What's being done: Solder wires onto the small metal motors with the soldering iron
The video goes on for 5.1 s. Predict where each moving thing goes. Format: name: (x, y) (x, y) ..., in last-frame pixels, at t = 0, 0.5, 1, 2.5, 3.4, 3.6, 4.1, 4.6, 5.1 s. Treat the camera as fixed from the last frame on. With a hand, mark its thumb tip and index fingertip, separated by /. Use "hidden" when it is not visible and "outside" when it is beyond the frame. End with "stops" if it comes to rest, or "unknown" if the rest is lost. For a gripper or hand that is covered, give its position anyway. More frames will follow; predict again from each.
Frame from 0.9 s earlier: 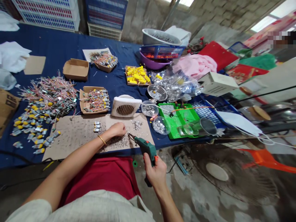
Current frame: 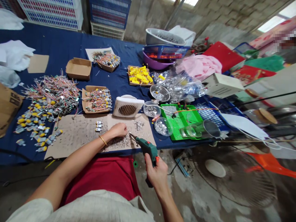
green soldering gun: (149, 150) (147, 150) (153, 154) (169, 154) (162, 149) (161, 149) (161, 148) (166, 151) (167, 152)
left hand: (125, 133)/(125, 134) (125, 133)/(125, 134) (125, 134)/(125, 135) (133, 136)/(132, 137) stops
right hand: (146, 154)/(145, 157) (143, 155)/(143, 152) (150, 160)/(149, 159) (167, 159)/(164, 167) (160, 154)/(157, 156) (159, 153)/(156, 155) (159, 154)/(157, 154) (163, 156)/(161, 159) (164, 156)/(161, 161)

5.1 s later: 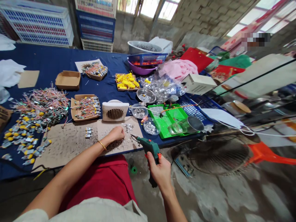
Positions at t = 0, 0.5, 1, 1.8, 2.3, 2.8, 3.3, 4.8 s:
green soldering gun: (151, 147) (135, 138) (120, 138) (106, 132) (104, 139) (103, 140) (99, 145) (111, 128)
left hand: (122, 136)/(123, 138) (82, 142)/(85, 140) (88, 143)/(89, 142) (81, 133)/(83, 136) (81, 135)/(82, 137) (81, 135)/(82, 137) (81, 136)/(83, 137) (79, 132)/(81, 133)
right hand: (148, 152)/(148, 157) (133, 143)/(134, 152) (118, 143)/(119, 151) (103, 136)/(110, 147) (101, 145)/(105, 150) (100, 145)/(103, 148) (97, 151)/(96, 148) (109, 130)/(113, 140)

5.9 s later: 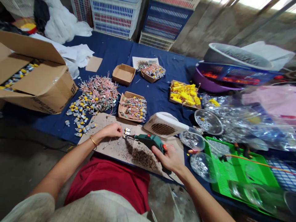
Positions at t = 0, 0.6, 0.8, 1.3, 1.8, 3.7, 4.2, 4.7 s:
green soldering gun: (153, 142) (152, 142) (154, 143) (166, 161) (166, 168) (178, 186) (169, 173) (163, 166)
small metal motor with yellow cap: (125, 136) (125, 136) (125, 136) (125, 136) (125, 136) (137, 105) hidden hidden
thin red and white wire lead: (114, 139) (113, 139) (113, 138) (114, 139) (114, 139) (131, 107) hidden hidden
left hand: (120, 135)/(120, 137) (119, 135)/(120, 137) (120, 134)/(120, 136) (120, 134)/(120, 136) (112, 136)/(119, 133) (139, 105)/(136, 110) (110, 113)/(110, 110) (87, 115)/(87, 116)
right hand: (151, 145)/(158, 155) (149, 145)/(157, 154) (152, 146)/(157, 155) (168, 163)/(161, 173) (170, 171)/(157, 175) (180, 192)/(166, 190) (170, 176)/(163, 182) (165, 172)/(160, 172)

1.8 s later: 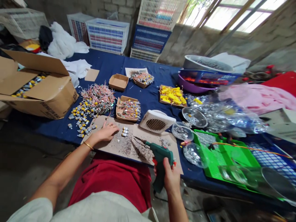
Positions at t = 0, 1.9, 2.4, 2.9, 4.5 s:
green soldering gun: (161, 155) (173, 169) (165, 160) (159, 155) (173, 165)
small metal motor with yellow cap: (124, 135) (132, 106) hidden hidden hidden
thin red and white wire lead: (114, 137) (127, 108) hidden hidden hidden
left hand: (112, 135)/(118, 132) (134, 106)/(132, 110) (109, 113)/(109, 111) (89, 116)/(89, 117) (147, 160)/(145, 162)
right hand: (164, 156)/(155, 162) (174, 171)/(164, 175) (166, 162)/(161, 170) (160, 158)/(157, 161) (193, 175)/(174, 162)

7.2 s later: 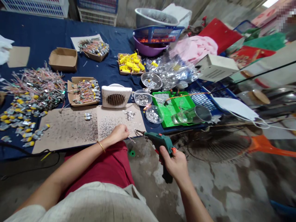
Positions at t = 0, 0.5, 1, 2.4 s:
green soldering gun: (161, 142) (162, 142) (168, 145) (172, 136)
thin red and white wire lead: (131, 139) (131, 139) (125, 132) hidden
left hand: (127, 133)/(127, 136) (127, 133)/(127, 137) (122, 131)/(122, 135) (102, 120)/(102, 116)
right hand: (159, 146)/(161, 156) (159, 145)/(161, 157) (166, 147)/(166, 159) (170, 134)/(168, 142)

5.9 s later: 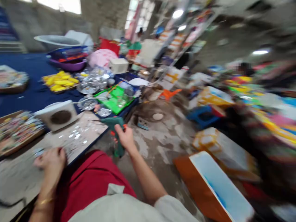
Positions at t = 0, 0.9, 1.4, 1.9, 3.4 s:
green soldering gun: (115, 125) (106, 117) (109, 118) (107, 118) (91, 122)
right hand: (114, 125)/(115, 130) (106, 116)/(108, 123) (109, 117)/(109, 123) (106, 117)/(106, 122) (90, 122)/(93, 129)

